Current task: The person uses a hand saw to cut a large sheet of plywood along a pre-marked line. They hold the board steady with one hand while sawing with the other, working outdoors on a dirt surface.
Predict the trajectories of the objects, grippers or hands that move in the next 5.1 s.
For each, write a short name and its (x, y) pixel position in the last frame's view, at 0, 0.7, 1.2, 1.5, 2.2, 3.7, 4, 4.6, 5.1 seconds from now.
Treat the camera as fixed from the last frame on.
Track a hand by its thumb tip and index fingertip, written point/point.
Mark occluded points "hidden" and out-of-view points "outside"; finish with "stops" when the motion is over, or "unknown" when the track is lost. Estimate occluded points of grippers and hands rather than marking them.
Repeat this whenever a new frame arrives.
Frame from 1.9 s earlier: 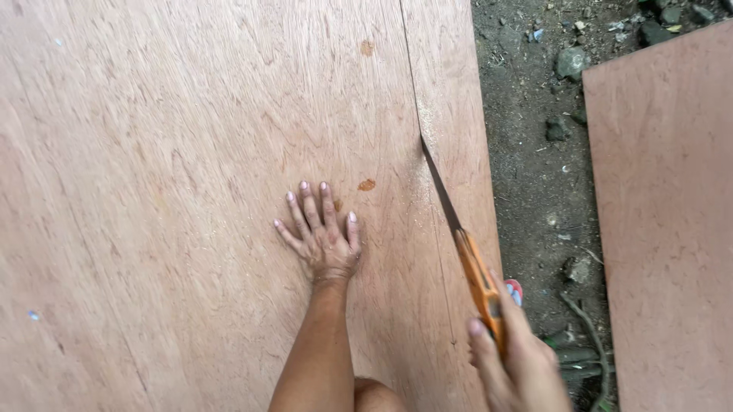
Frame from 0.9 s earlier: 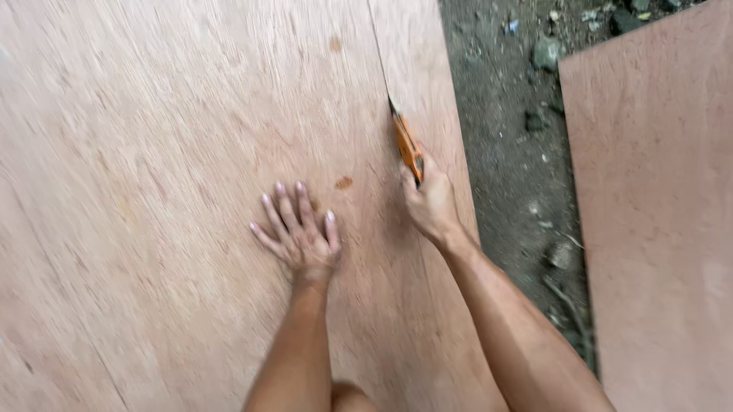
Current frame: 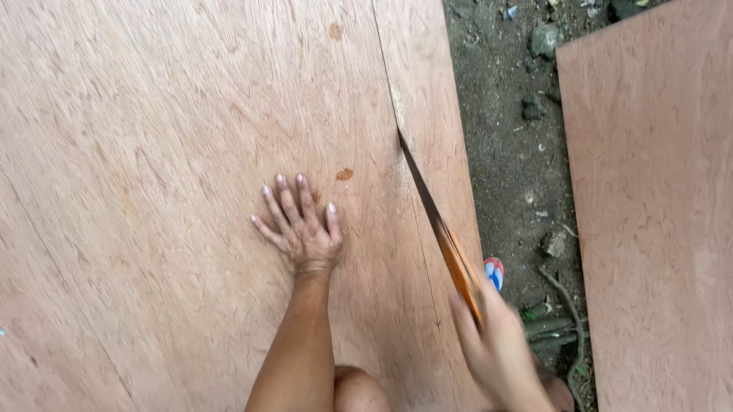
hand saw with orange handle: (446, 243) (401, 126) (402, 144) (402, 144) (402, 144) (393, 127) stops
left hand: (332, 207)/(299, 175) (330, 201)/(297, 169) (328, 201)/(296, 169) (327, 199)/(297, 168) (325, 197)/(293, 165) (321, 199)/(288, 168) (323, 199)/(290, 168) (323, 195)/(292, 165) (325, 174)/(295, 141)
right hand: (450, 282)/(461, 244) (392, 154)/(414, 116) (554, 221)/(552, 149) (632, 255)/(627, 164) (516, 198)/(517, 134) (390, 153)/(406, 127) stops

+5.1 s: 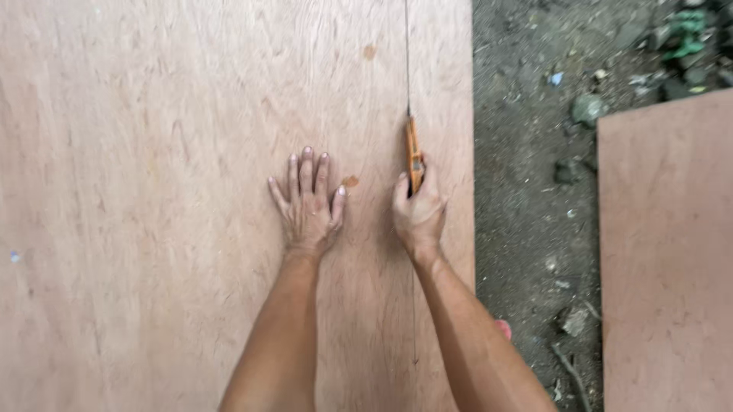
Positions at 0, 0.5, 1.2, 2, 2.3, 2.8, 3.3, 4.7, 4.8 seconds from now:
hand saw with orange handle: (413, 151) (419, 157) (425, 158) (446, 250) (427, 229) (428, 231) (425, 230) (444, 234) (447, 242)
left hand: (340, 188)/(319, 152) (350, 175)/(330, 134) stops
right hand: (405, 174)/(424, 152) (411, 182)/(431, 160) (418, 182)/(437, 163) (442, 301)/(462, 271) (419, 273)/(439, 246) (416, 276)/(437, 255) (415, 276)/(435, 256) (436, 289)/(461, 255) (436, 283)/(460, 248)

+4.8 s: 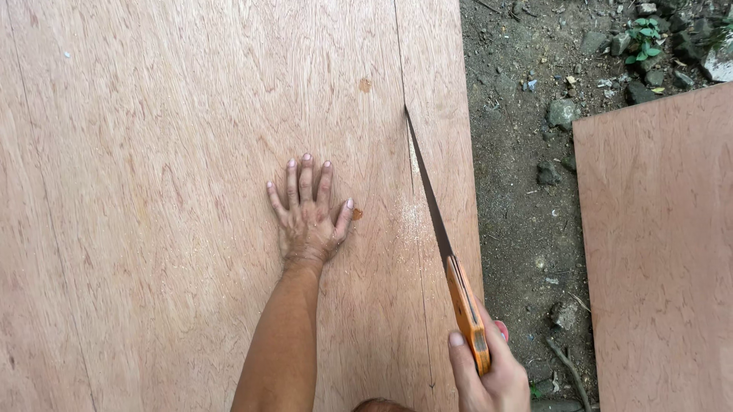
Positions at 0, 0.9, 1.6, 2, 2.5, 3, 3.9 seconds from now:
hand saw with orange handle: (454, 268) (434, 229) (421, 181) (418, 172) (429, 221) (420, 199) (422, 206)
right hand: (448, 312)/(466, 273) (427, 261)/(440, 227) (418, 223)/(427, 197) (416, 214)/(429, 182) (427, 271)/(444, 240) (419, 243)/(430, 219) (418, 240)/(426, 226)

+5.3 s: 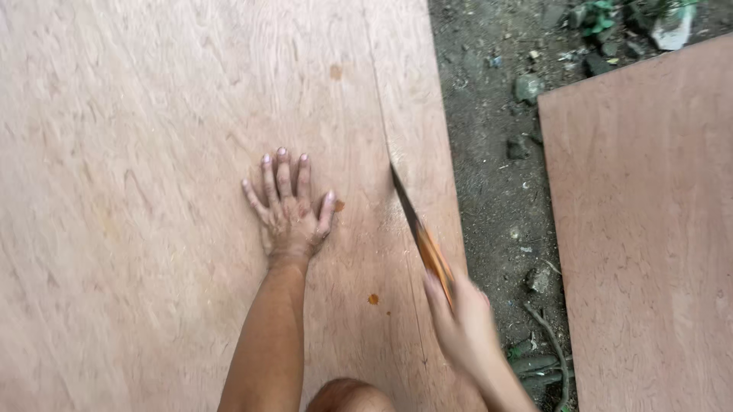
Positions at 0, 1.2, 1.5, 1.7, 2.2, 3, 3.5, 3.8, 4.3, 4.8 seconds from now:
hand saw with orange handle: (426, 246) (448, 312) (398, 176) (407, 220) (396, 176) (395, 179) (447, 299) (396, 178) (397, 191) (462, 331)
right hand: (422, 264)/(436, 237) (440, 324)/(452, 287) (391, 192)/(399, 164) (413, 262)/(420, 238) (390, 195)/(402, 171) (398, 204)/(406, 180) (445, 322)/(455, 295) (396, 208)/(406, 192) (399, 219)/(406, 193) (456, 342)/(461, 312)

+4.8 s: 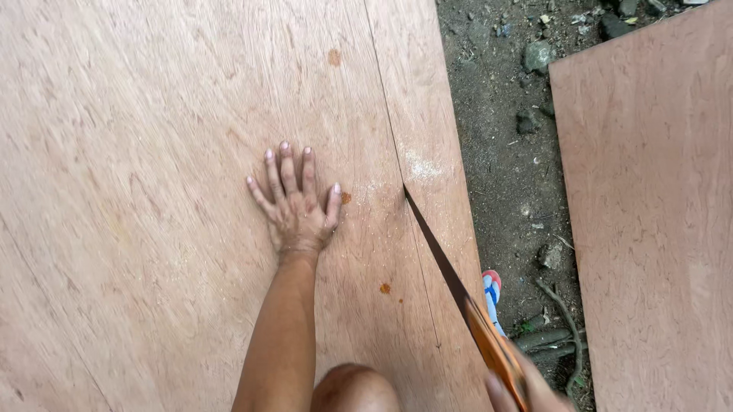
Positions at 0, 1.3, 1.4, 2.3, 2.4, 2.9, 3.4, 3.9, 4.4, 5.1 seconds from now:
hand saw with orange handle: (476, 315) (472, 314) (425, 216) (413, 201) (433, 250) (411, 196) (409, 197) (458, 301) (469, 333) (478, 334)
right hand: (471, 326)/(475, 296) (463, 326)/(473, 291) (433, 259)/(440, 241) (417, 233)/(425, 217) (437, 283)/(443, 271) (408, 216)/(415, 195) (409, 227)/(424, 193) (469, 340)/(481, 305) (480, 375)/(490, 337) (481, 365)/(492, 323)

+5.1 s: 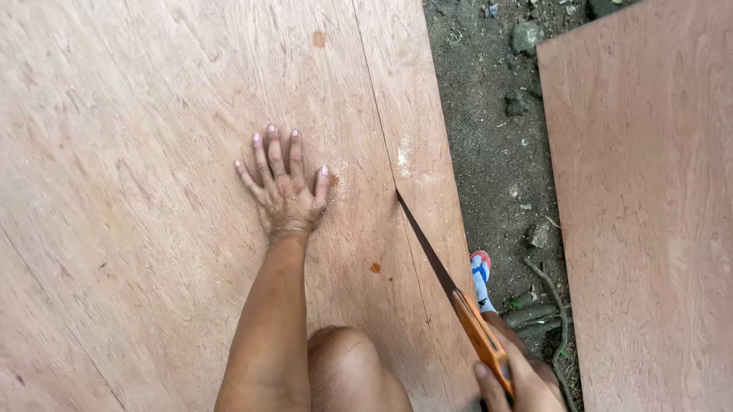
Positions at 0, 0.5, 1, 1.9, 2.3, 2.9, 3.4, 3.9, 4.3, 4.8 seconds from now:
hand saw with orange handle: (463, 307) (425, 248) (404, 188) (395, 183) (440, 268) (429, 265) (403, 200) (404, 205) (399, 199) (407, 216)
right hand: (465, 335)/(477, 296) (433, 287)/(437, 265) (402, 206)/(406, 197) (392, 205)/(403, 180) (452, 316)/(456, 283) (437, 299)/(439, 270) (403, 226)/(406, 207) (404, 239)/(410, 224) (403, 222)/(411, 199) (434, 203)/(457, 185)

